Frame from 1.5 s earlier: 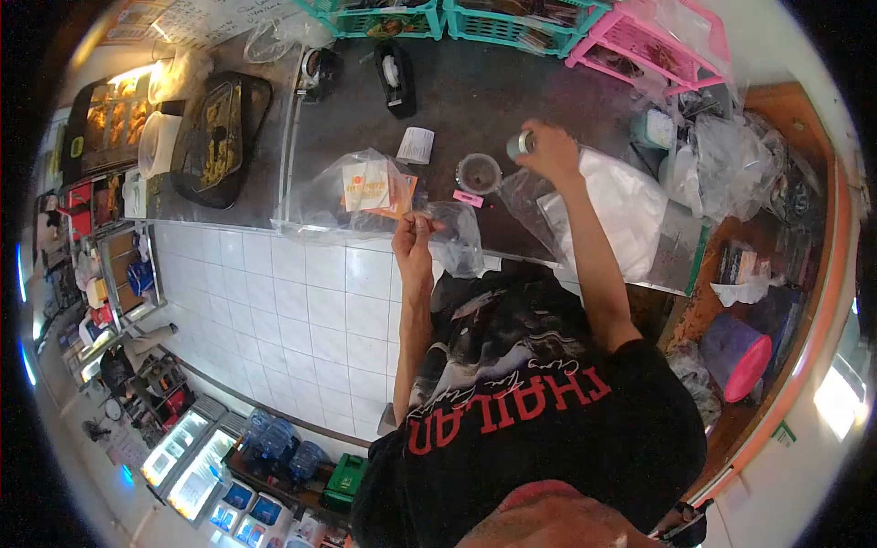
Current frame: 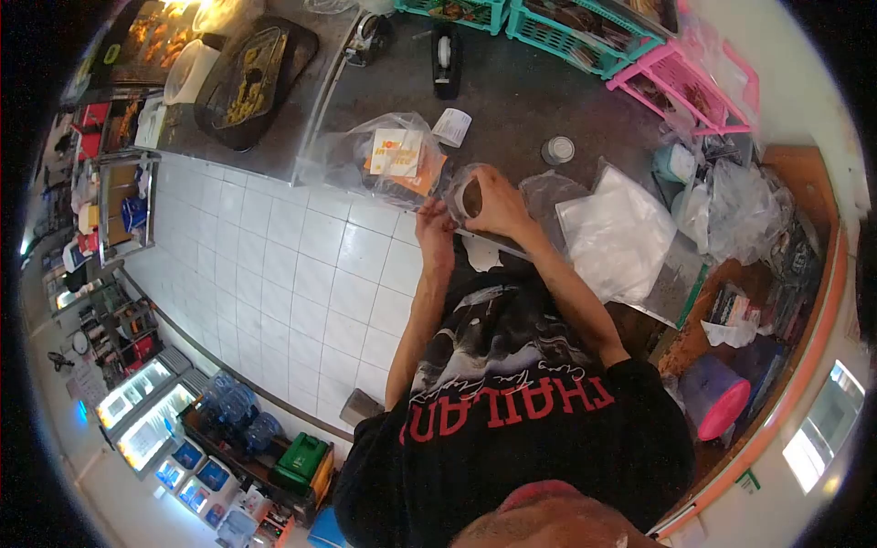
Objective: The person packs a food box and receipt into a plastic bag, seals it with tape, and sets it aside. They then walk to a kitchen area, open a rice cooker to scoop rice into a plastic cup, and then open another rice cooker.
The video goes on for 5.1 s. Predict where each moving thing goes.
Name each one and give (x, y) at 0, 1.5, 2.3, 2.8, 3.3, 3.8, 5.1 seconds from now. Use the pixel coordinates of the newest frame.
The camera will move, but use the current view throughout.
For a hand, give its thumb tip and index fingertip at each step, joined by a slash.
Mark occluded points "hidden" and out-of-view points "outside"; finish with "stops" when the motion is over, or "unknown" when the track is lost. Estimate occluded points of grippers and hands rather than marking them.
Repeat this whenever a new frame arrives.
small silver drink can: (558, 151) (558, 151) (555, 149) (488, 206) (482, 214) (488, 219) (518, 227)
round clear plastic cup: (469, 196) (480, 208) (490, 211) (492, 212) (494, 214) (497, 215) hidden
small clear plastic bag: (456, 203) (488, 215) (504, 210) (479, 218) (480, 212) (504, 214) (518, 223)
left hand: (445, 217)/(436, 203) (532, 255)/(538, 235) (470, 216)/(481, 206) (453, 204)/(468, 195) (459, 214)/(479, 206) (462, 212)/(473, 201) (514, 215)/(518, 213)
right hand: (469, 223)/(477, 177) (494, 202)/(495, 198) (548, 156)/(567, 136) (495, 221)/(498, 188) (497, 209)/(504, 187) (535, 206)/(538, 193) (540, 239)/(540, 215)

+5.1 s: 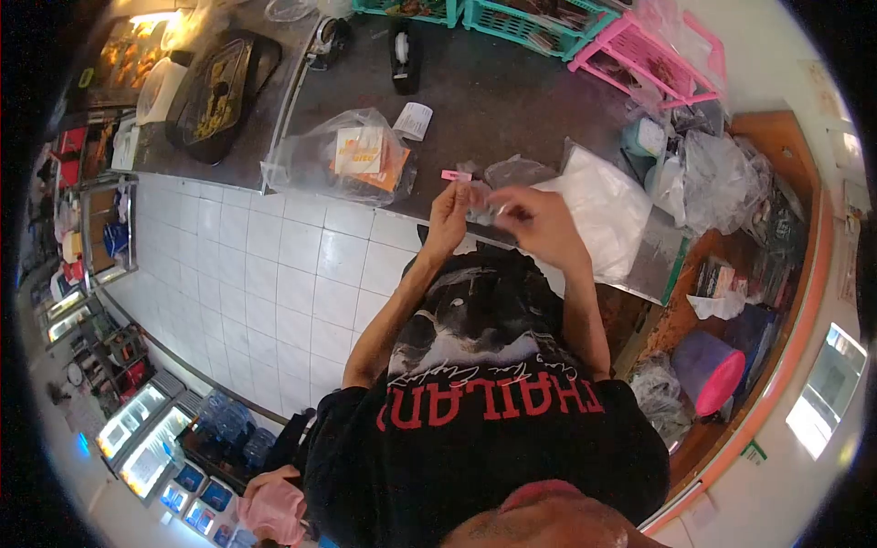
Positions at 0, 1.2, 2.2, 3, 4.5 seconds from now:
small silver drink can: (478, 208) hidden (494, 189) (464, 113) (467, 114)
small clear plastic bag: (478, 204) (490, 201) (488, 185) (458, 114) (465, 116)
left hand: (475, 198)/(479, 196) (505, 204)/(501, 201) (493, 174)/(493, 184) (496, 116)/(484, 96) (463, 213)/(437, 196)
right hand: (500, 217)/(497, 193) (498, 199)/(500, 180) (502, 172)/(506, 149) (460, 140)/(483, 106) (679, 141)/(682, 143)

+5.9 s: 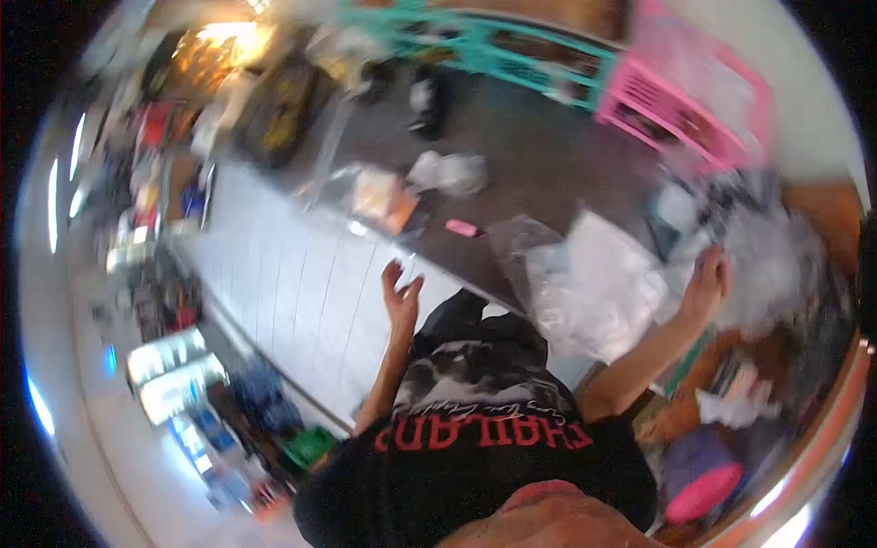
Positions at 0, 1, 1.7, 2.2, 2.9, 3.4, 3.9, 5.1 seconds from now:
large clear plastic bag: (370, 200) (362, 210) (363, 203) (356, 208) (329, 203) (329, 222) (379, 219) (277, 235)
orange and blue food box: (388, 203) (388, 203) (388, 203) (378, 207) (326, 202) (329, 213) (380, 221) (292, 245)
white paper packet with orange lettering: (374, 192) (374, 192) (374, 192) (365, 203) (322, 201) (330, 213) hidden (274, 240)
left hand: (418, 279)/(393, 263) (285, 195)/(291, 196) (281, 188)/(284, 187) (285, 192)/(285, 193) (280, 199)/(280, 202) (288, 237)/(286, 213) (376, 233)/(376, 205) (246, 210)/(251, 216)
right hand: (709, 254)/(708, 251) (313, 212)/(312, 204) (354, 228)/(357, 214) (362, 218)/(353, 182) (358, 207)/(361, 186) (393, 256)/(417, 218) (380, 234)/(389, 213) (305, 259)/(316, 203)

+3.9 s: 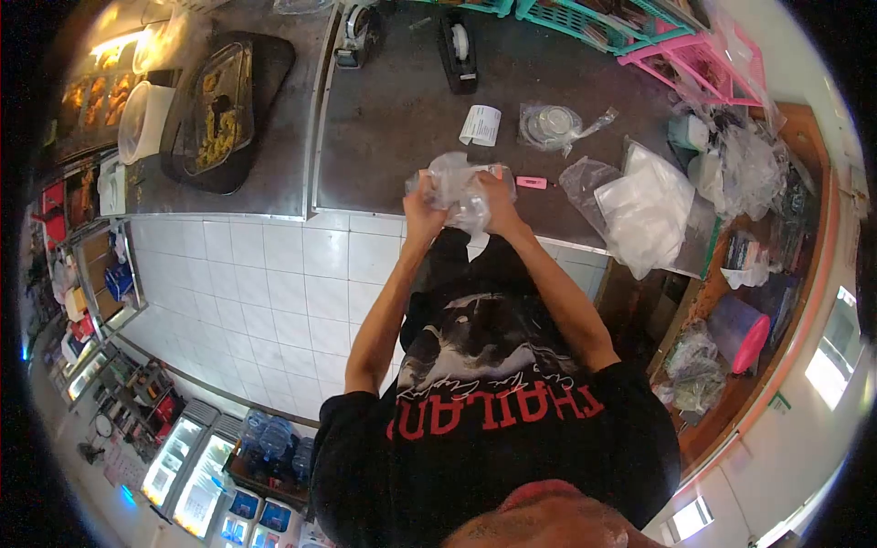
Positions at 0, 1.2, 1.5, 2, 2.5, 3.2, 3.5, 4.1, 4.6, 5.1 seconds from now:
large clear plastic bag: (460, 193) (493, 248) (560, 318) (529, 255) (479, 248) (457, 184) (464, 181) (461, 178) (475, 175) (473, 181)
orange and blue food box: (462, 196) (521, 256) (569, 313) (538, 247) (490, 249) (475, 187) (478, 186) (475, 186) (492, 180) (489, 178)
white paper packet with orange lettering: hidden (482, 260) (476, 258) (467, 255) (459, 252) hidden hidden hidden hidden hidden
left hand: (455, 212)/(440, 178) (391, 223)/(399, 232) (514, 445)/(508, 400) (350, 256)/(349, 288) (383, 244)/(383, 275) (453, 175)/(445, 175) (452, 174)/(452, 175) (449, 166)/(451, 163) (468, 170)/(468, 168) (459, 190)/(459, 177)
right hand: (462, 212)/(466, 183) (553, 268)/(528, 179) (598, 243)/(517, 228) (582, 316)/(626, 191) (519, 243)/(470, 189) (673, 159)/(672, 155) (699, 129)/(700, 129) (706, 196)/(704, 196) (470, 207)/(470, 198) (465, 194)/(472, 188)

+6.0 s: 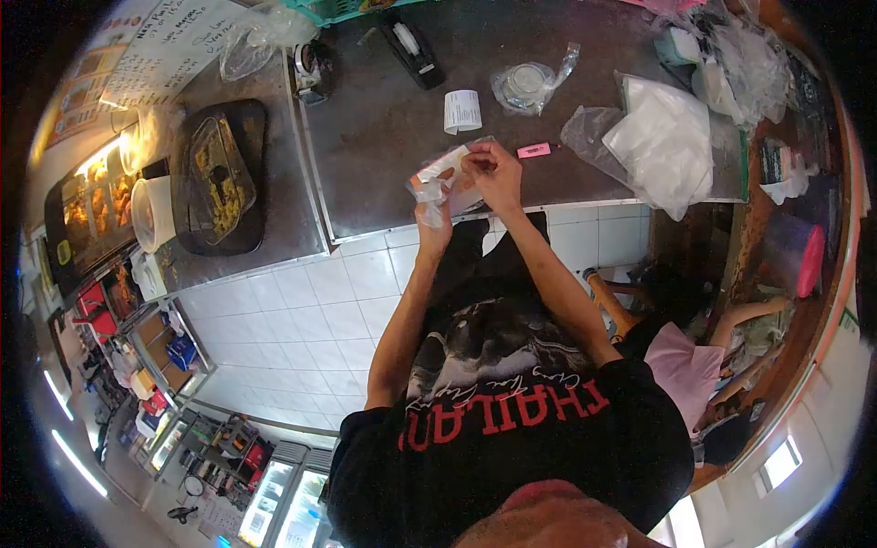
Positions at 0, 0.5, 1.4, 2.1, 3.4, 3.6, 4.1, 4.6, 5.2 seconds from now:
large clear plastic bag: (447, 184) (446, 182) (448, 186) (457, 185) (433, 168) stops
white paper packet with orange lettering: hidden hidden (457, 178) (465, 177) (440, 182) stops
white paper receipt: (463, 111) (463, 111) (463, 111) (458, 110) (384, 273) (381, 247) (415, 220) (515, 203) (432, 232)
piece of clear tape: hidden hidden hidden hidden (435, 72) (439, 84) (411, 193) (496, 150) (404, 190)
left hand: (442, 190)/(447, 184) (446, 191)/(446, 181) (447, 188)/(447, 171) (454, 208)/(437, 169) (373, 273)/(357, 260) (378, 251)/(363, 238) (419, 222)/(408, 200) (513, 237)/(512, 224) (430, 252)/(433, 245)
right hand: (466, 162)/(472, 150) (463, 163)/(466, 155) (464, 155)/(466, 143) (450, 127)/(451, 113) (431, 71)/(434, 84) (432, 82)/(447, 92) (422, 197)/(435, 179) (511, 148)/(506, 145) (412, 191)/(408, 188)

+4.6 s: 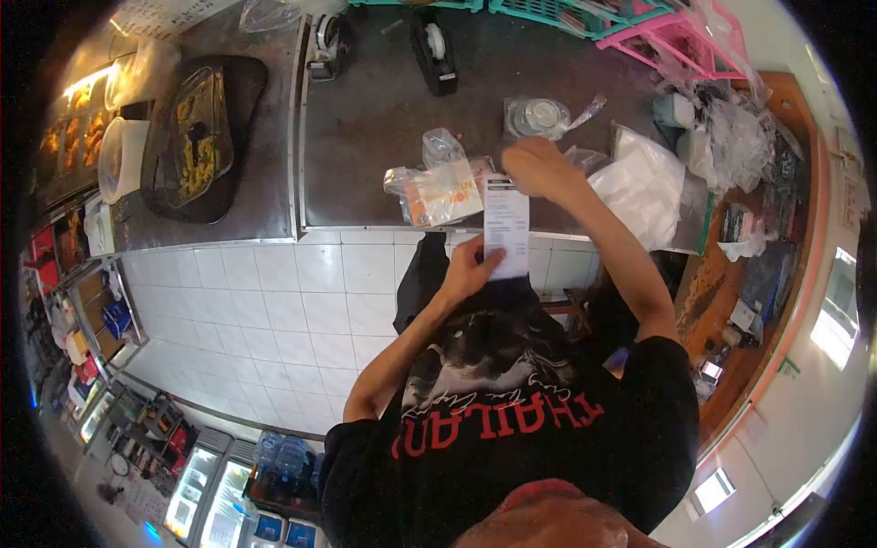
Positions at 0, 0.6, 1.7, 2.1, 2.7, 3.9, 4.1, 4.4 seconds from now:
white paper receipt: (506, 226) (413, 239) (432, 203) stops
piece of clear tape: (504, 174) (396, 190) hidden hidden hidden hidden hidden hidden
piece of clear tape: hidden hidden hidden (449, 95) (451, 105) (407, 263) (420, 262) (437, 267)
left hand: (501, 257)/(500, 245) (413, 258)/(415, 251) (390, 173)/(392, 166) (422, 76)/(449, 90) (453, 91)/(447, 100) (399, 253)/(409, 246) (415, 265)/(421, 265) (428, 267)/(430, 265)
right hand: (519, 175)/(514, 171) (405, 193)/(400, 190) (439, 62)/(452, 67) (456, 94)/(453, 100) (452, 111)/(455, 115) (410, 277)/(422, 268) (424, 269)/(437, 262) (444, 263)/(450, 258)

